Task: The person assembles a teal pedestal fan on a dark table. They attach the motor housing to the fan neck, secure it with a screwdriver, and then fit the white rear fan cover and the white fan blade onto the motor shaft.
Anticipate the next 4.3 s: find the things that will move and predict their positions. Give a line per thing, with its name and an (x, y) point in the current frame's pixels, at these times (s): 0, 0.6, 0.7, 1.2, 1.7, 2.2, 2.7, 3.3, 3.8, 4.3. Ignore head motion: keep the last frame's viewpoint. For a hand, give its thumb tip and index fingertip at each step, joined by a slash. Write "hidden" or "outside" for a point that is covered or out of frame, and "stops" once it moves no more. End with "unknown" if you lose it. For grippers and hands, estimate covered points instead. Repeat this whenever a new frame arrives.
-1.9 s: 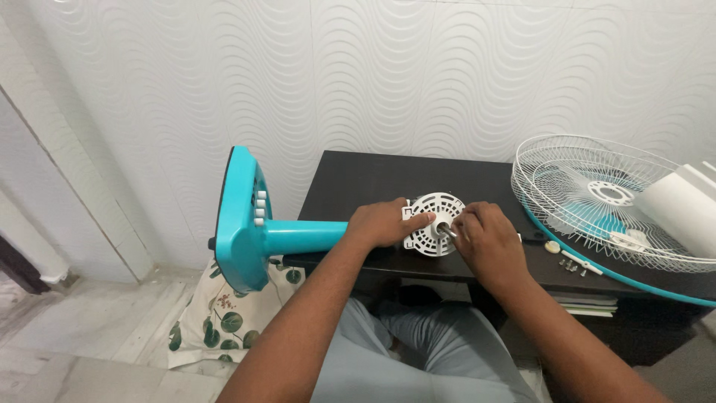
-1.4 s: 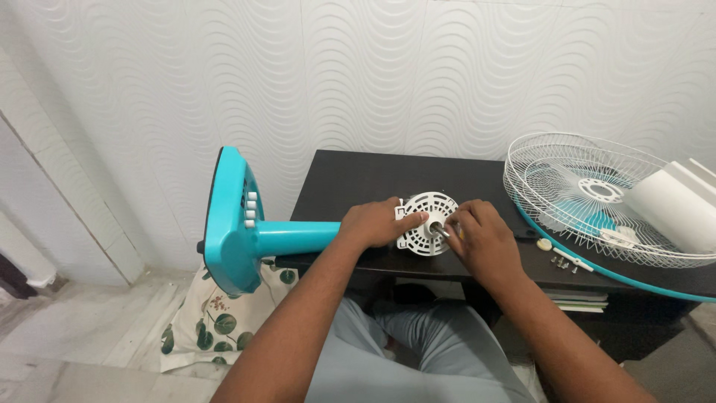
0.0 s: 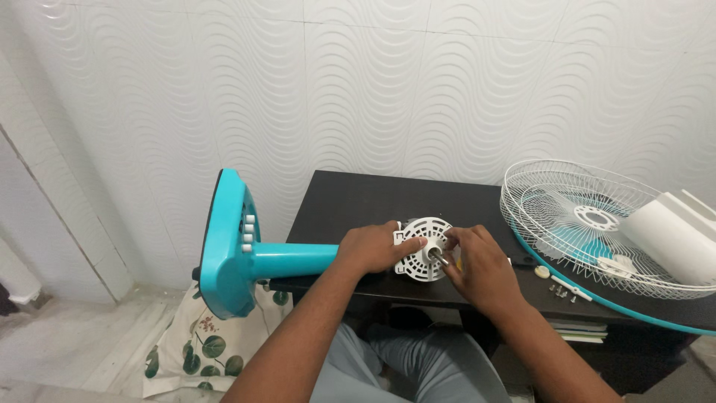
left hand: (424, 243)/(396, 232) (424, 244)/(395, 239) (424, 244)/(395, 239) (425, 245)/(396, 234) (428, 250)/(393, 231) (426, 248)/(397, 231) (425, 247)/(395, 226) (407, 275)/(400, 226) (379, 258)/(384, 220) (384, 267)/(373, 241)
right hand: (444, 260)/(449, 236) (442, 263)/(438, 231) (441, 262)/(438, 231) (439, 263)/(439, 238) (452, 267)/(456, 252) (533, 301)/(540, 297) (439, 289)/(471, 249) (411, 270)/(436, 219) (406, 277)/(436, 219) (405, 281)/(444, 219)

